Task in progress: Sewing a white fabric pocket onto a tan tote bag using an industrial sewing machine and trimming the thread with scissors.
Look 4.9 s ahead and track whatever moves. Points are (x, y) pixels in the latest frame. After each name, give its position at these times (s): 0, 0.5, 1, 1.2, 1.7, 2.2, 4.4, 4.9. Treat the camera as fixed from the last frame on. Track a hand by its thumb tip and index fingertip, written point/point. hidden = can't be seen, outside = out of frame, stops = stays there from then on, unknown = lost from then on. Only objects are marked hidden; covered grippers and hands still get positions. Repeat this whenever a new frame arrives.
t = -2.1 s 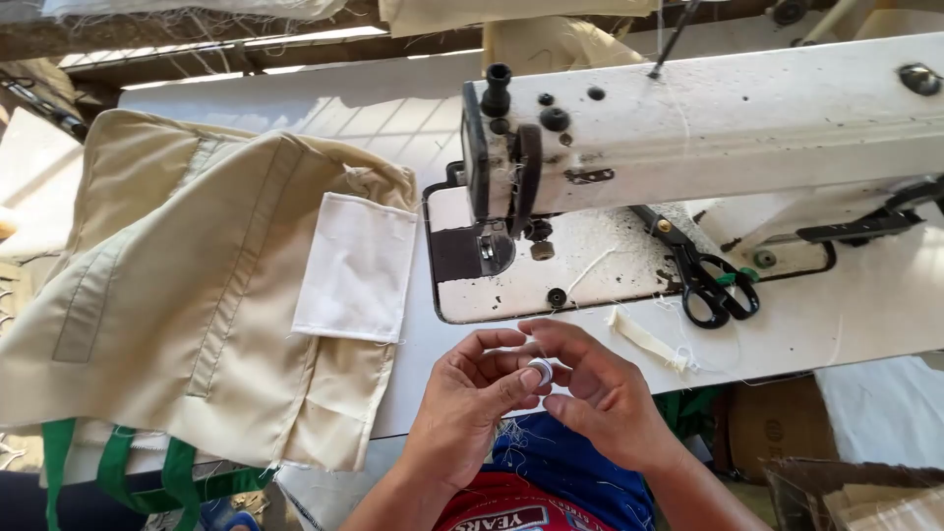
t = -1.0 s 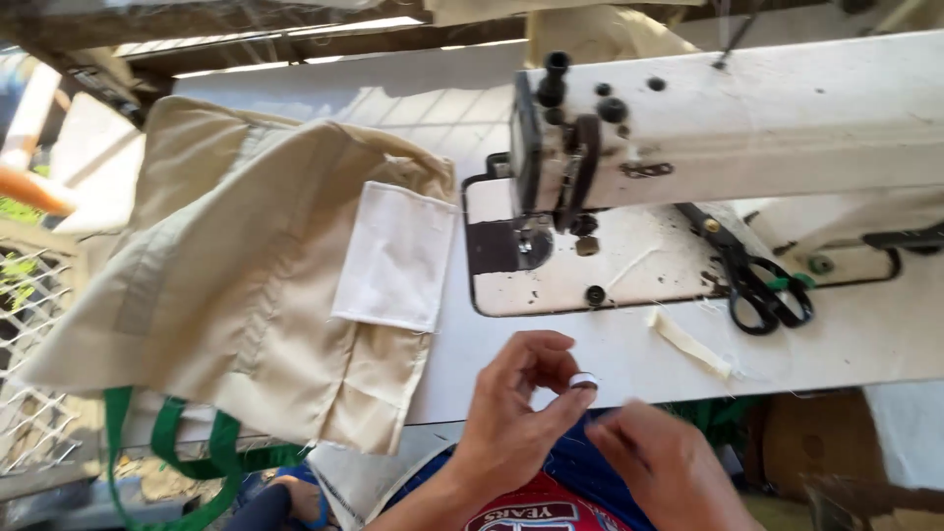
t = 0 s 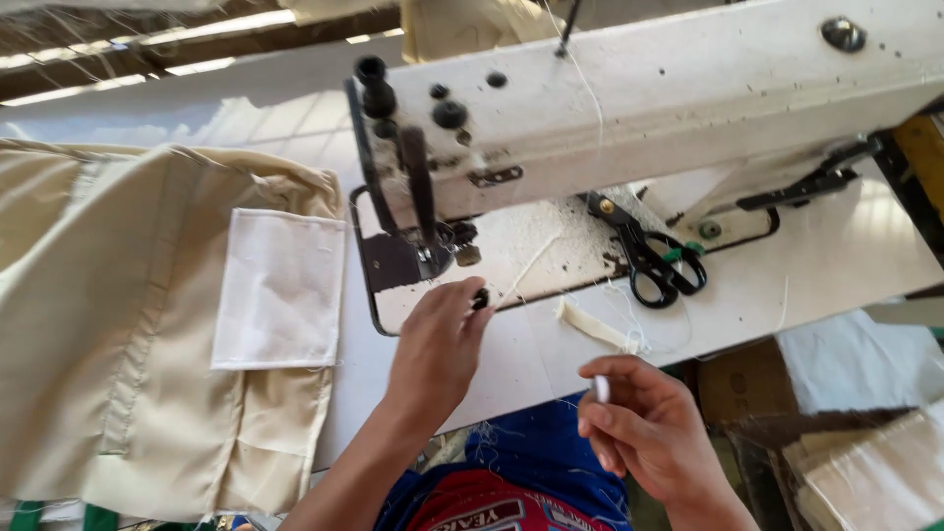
small bobbin of white thread: (602, 389) (515, 401) hidden hidden hidden hidden hidden hidden
metal bobbin case: (479, 298) (491, 391) (486, 420) (472, 423) (459, 452) (448, 489) hidden hidden
left hand: (488, 310)/(480, 283) (487, 418)/(496, 357) (480, 419)/(494, 400) (467, 423)/(483, 404) (463, 460)/(486, 428) (443, 488)/(453, 469) unknown
right hand: (589, 407)/(581, 375) (519, 415)/(500, 379) (509, 437)/(472, 365) (516, 449)/(488, 370) (505, 406)/(519, 399) (475, 414)/(505, 441) (466, 339)/(470, 335) (466, 210)/(464, 200)

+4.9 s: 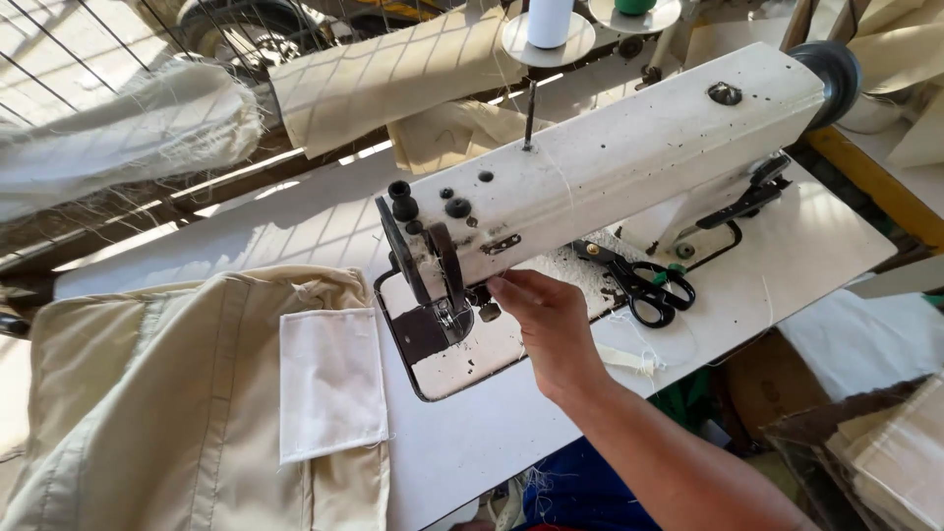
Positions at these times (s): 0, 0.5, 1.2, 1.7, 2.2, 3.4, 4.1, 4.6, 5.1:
black scissors: (627, 276) (627, 276) (627, 276) (627, 276) (627, 276) (626, 271) (771, 335) (749, 362) (656, 296)
white sewing thread: (571, 207) hidden hidden hidden (540, 235) (527, 250) (523, 256) (524, 262) (538, 251)
right hand: (485, 284)/(480, 276) (609, 290)/(597, 277) (664, 331)/(642, 321) (601, 366)/(616, 255) (620, 344)/(617, 333) (663, 317)/(656, 281) (796, 398)/(802, 310) (778, 419)/(800, 363) (655, 351)/(670, 319)

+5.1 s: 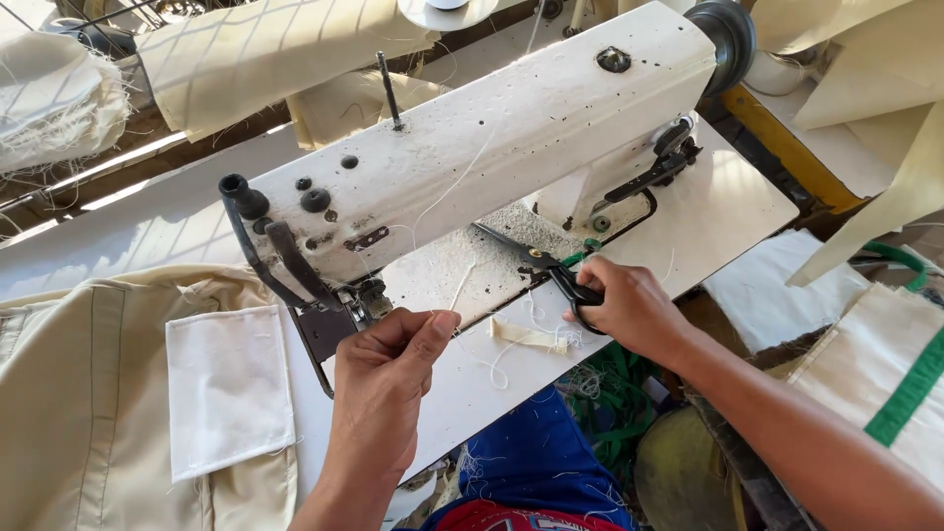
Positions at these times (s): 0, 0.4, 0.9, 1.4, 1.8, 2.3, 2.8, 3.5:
black scissors: (552, 265) (533, 249) stops
white sewing thread: (416, 229) (414, 236) (412, 236) (398, 271) (416, 254) (426, 242) (427, 238) (412, 244)
left hand: (448, 316)/(459, 325) (454, 310)/(468, 313) (368, 277)/(364, 273) (388, 287)/(387, 273) (417, 291)/(425, 298) (440, 296)/(449, 277) (445, 281)/(455, 269) (433, 255)/(446, 261)
right hand: (568, 317)/(582, 285) (461, 356)/(449, 330) (406, 296)/(402, 291) (406, 298)/(395, 268) (452, 336)/(446, 320) (453, 289)/(443, 270) (483, 291)/(476, 278) (537, 312)/(532, 324)

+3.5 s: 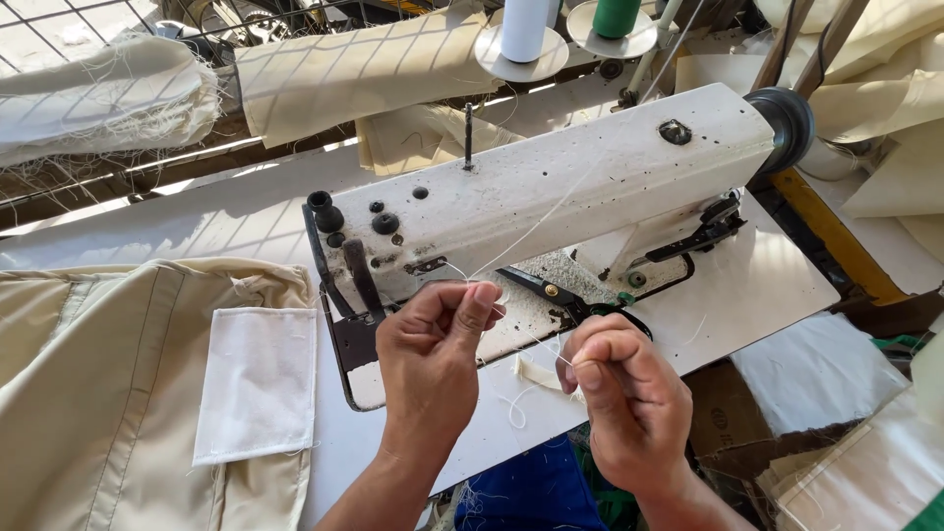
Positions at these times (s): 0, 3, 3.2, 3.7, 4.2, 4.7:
white sewing thread: (472, 276) hidden hidden hidden (419, 212) (335, 249)
right hand: (586, 361)/(577, 371) (477, 387)/(472, 373) (478, 384)/(473, 363) (497, 380)/(497, 387) (497, 387)/(498, 391) (498, 380)/(499, 380)

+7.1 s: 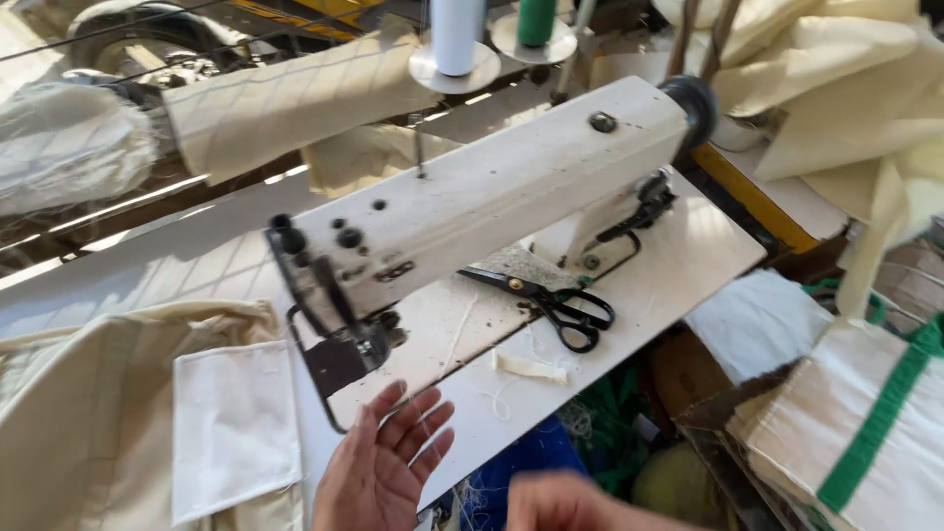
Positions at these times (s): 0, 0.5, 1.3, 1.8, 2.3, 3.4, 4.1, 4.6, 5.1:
black scissors: (540, 296) (540, 296) (540, 296) (567, 315) (675, 410) (626, 383) (530, 326) stops
white sewing thread: hidden hidden hidden (361, 256) hidden (380, 252) (461, 427) (421, 416) (396, 271)

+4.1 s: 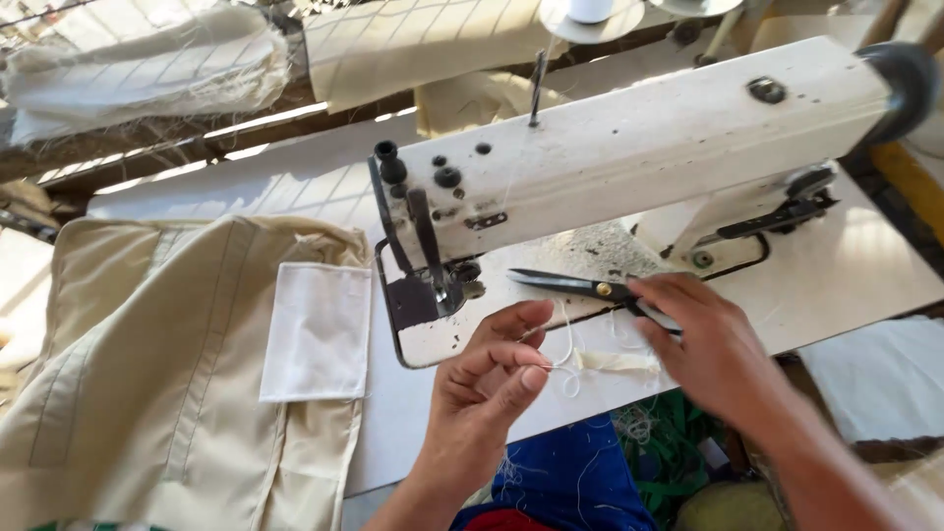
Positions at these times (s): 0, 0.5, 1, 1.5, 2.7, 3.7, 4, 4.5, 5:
white sewing thread: (543, 366) (506, 344) (506, 197) (470, 218) hidden (504, 189) (517, 185) (529, 171) hidden
left hand: (540, 368)/(546, 363) (492, 359)/(502, 354) (455, 322)/(455, 312) (413, 272)/(412, 252) (401, 272)/(373, 237) (328, 378)/(330, 388) (365, 352)/(376, 348) (414, 273)/(433, 285) (627, 506)/(627, 490)
right hand: (635, 339)/(632, 293) (525, 373)/(513, 362) (492, 252)/(479, 243) (470, 280)/(444, 246) (440, 277)/(426, 266) (488, 319)/(471, 319) (428, 313)/(409, 299) unknown

